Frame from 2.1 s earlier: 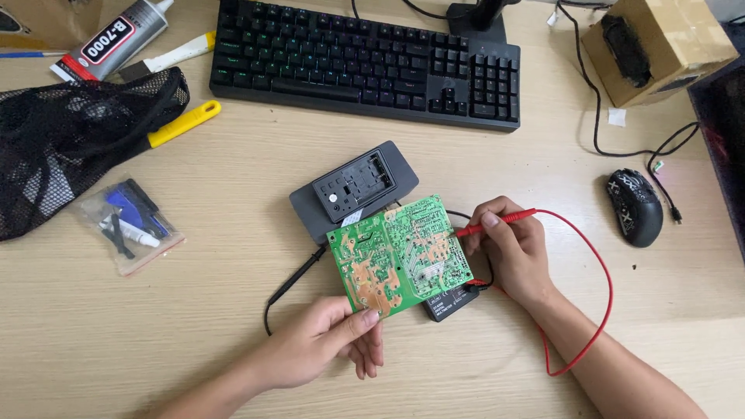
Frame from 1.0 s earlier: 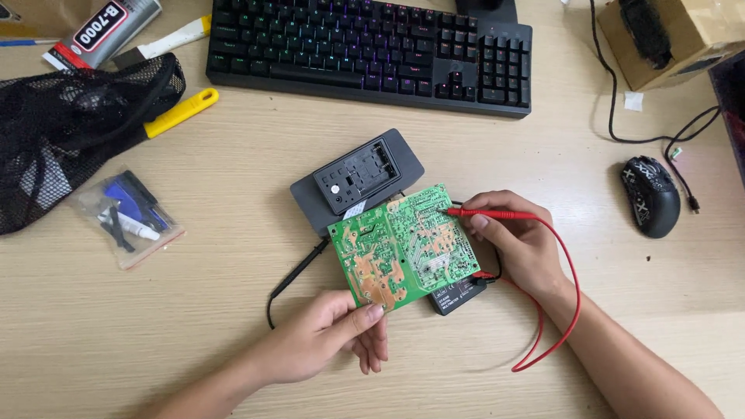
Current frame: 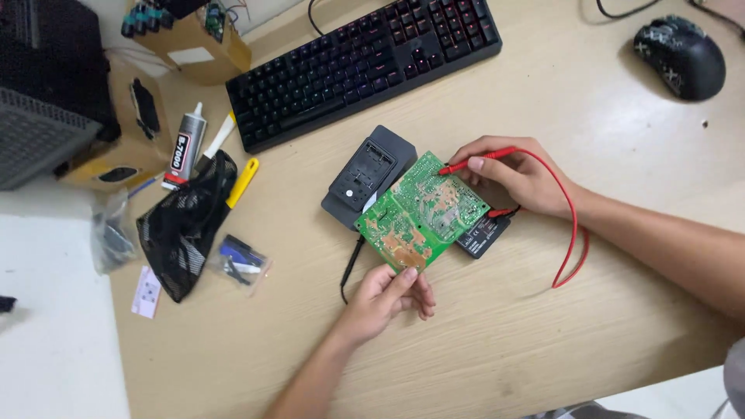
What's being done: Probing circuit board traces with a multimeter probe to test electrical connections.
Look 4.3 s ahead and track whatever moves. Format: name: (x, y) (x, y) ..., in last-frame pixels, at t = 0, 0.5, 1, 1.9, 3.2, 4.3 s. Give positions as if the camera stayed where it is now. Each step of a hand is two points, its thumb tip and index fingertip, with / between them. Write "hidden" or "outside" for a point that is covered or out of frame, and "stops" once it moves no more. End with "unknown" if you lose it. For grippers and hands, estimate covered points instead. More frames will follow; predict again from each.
red multimeter probe: (477, 161) (479, 165) (478, 163) (469, 181) (480, 173) (509, 184)
left hand: (414, 271)/(428, 287) (416, 275)/(430, 298) (419, 272)/(431, 292) (416, 272)/(435, 293) (417, 273)/(431, 299) (417, 287)/(436, 297)
right hand: (466, 162)/(449, 165) (466, 169)/(449, 170) (465, 167)/(449, 164) (460, 183)/(443, 172) (470, 174)/(455, 167) (495, 180)/(487, 191)

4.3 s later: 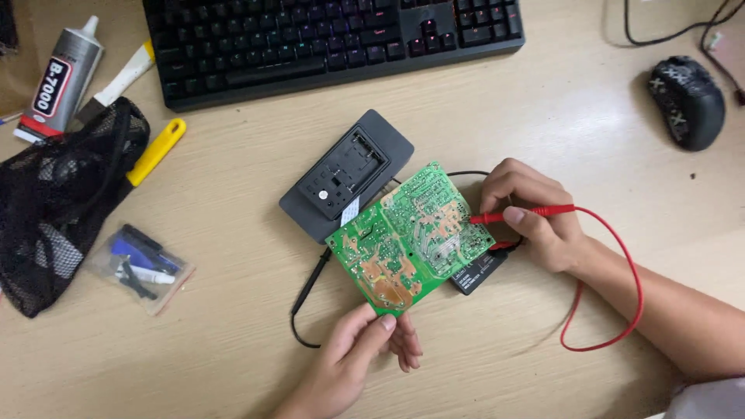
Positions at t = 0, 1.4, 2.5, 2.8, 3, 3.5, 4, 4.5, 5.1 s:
red multimeter probe: (520, 214) (501, 211) (494, 202) (491, 204) (487, 212) (490, 202) (495, 200) (498, 194) (503, 191)
right hand: (508, 207)/(489, 215) (488, 210)/(470, 202) (482, 206)/(475, 194) (480, 209)/(471, 194) (476, 218)/(463, 204) (481, 206)/(470, 191) (484, 204)/(470, 191) (486, 199)/(474, 187) (493, 192)/(481, 186)

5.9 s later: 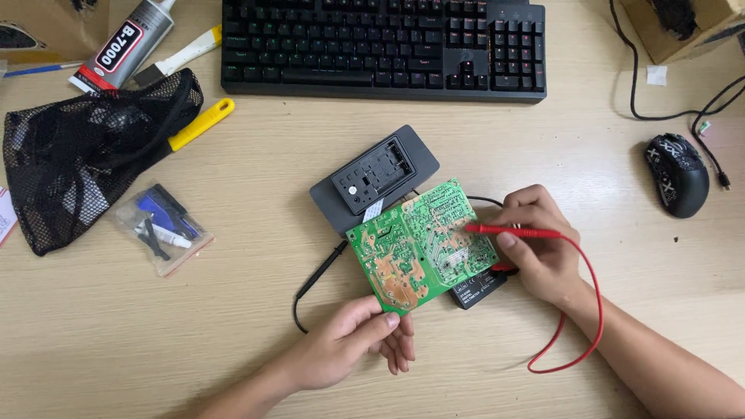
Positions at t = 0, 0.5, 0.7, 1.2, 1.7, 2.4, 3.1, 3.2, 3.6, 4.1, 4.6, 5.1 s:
red multimeter probe: (512, 232) (511, 222) (515, 218) (521, 217) (517, 218) (514, 213) (503, 217) (504, 215) (515, 210) (524, 218) (530, 225) (522, 233)
right hand: (502, 232)/(493, 221) (502, 222)/(492, 214) (506, 218)/(495, 212) (510, 218)/(499, 212) (508, 219)/(497, 213) (504, 213)/(494, 204) (491, 219)/(480, 205) (493, 218)/(481, 204) (506, 211)/(494, 202) (516, 218)/(500, 215) (521, 227)/(506, 231) (510, 233)/(497, 242)

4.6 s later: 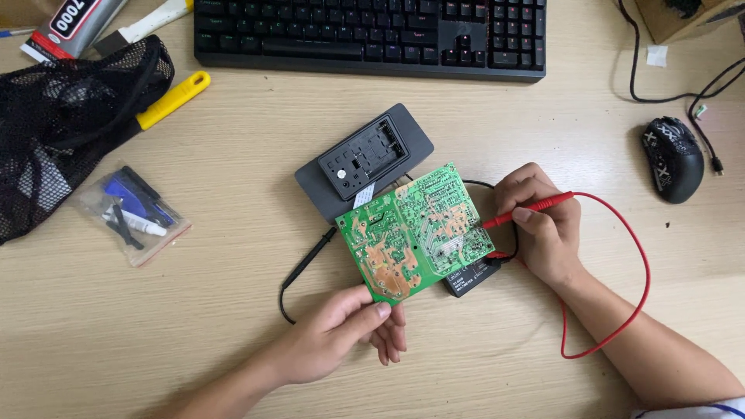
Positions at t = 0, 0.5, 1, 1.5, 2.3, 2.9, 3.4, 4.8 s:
red multimeter probe: (526, 211) (518, 219) (504, 234) (492, 233) (505, 210) (522, 206) (520, 212) (524, 218)
right hand: (517, 213)/(501, 217) (506, 220)/(492, 228) (491, 237)/(478, 242) (480, 240)/(464, 234) (495, 212)/(473, 203) (511, 208)/(487, 213) (509, 213)/(487, 221) (510, 223)/(494, 233)

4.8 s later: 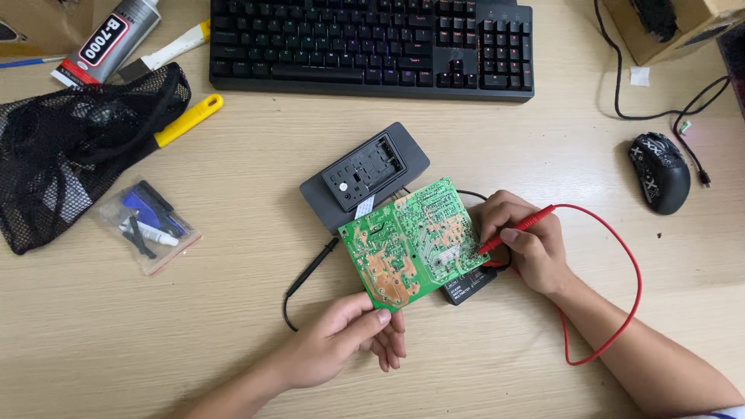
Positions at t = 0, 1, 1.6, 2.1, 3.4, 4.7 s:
red multimeter probe: (516, 229) (503, 241) (499, 242) (495, 240) (470, 252) (489, 220)
right hand: (503, 234)/(488, 244) (490, 240)/(487, 244) (480, 249)/(485, 241) (477, 249)/(482, 239) (483, 255)/(465, 239) (500, 217)/(493, 204)

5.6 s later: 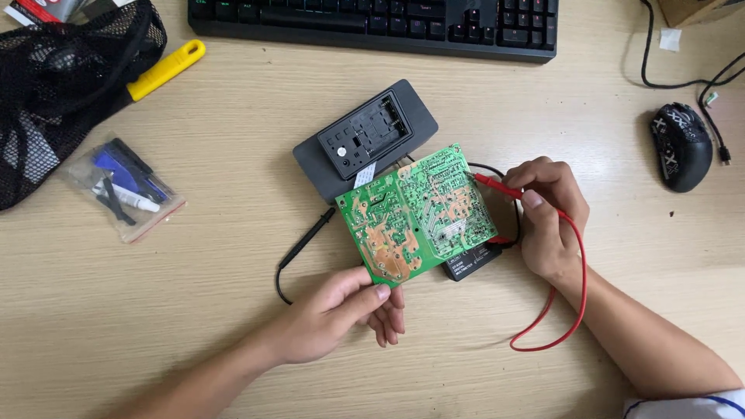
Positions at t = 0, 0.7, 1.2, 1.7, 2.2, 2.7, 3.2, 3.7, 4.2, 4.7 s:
red multimeter probe: (517, 194) (504, 212) (507, 231) (505, 257) (475, 303) (458, 302) (463, 291) (471, 286) (481, 278) (487, 272)
right hand: (531, 195)/(518, 184) (495, 210)/(503, 203) (507, 229)/(484, 223) (497, 256)/(475, 247) (460, 316)/(448, 290) (449, 306)/(430, 288) (451, 289)/(439, 273) (467, 276)/(448, 274) (478, 270)/(460, 271) (486, 258)/(465, 262)

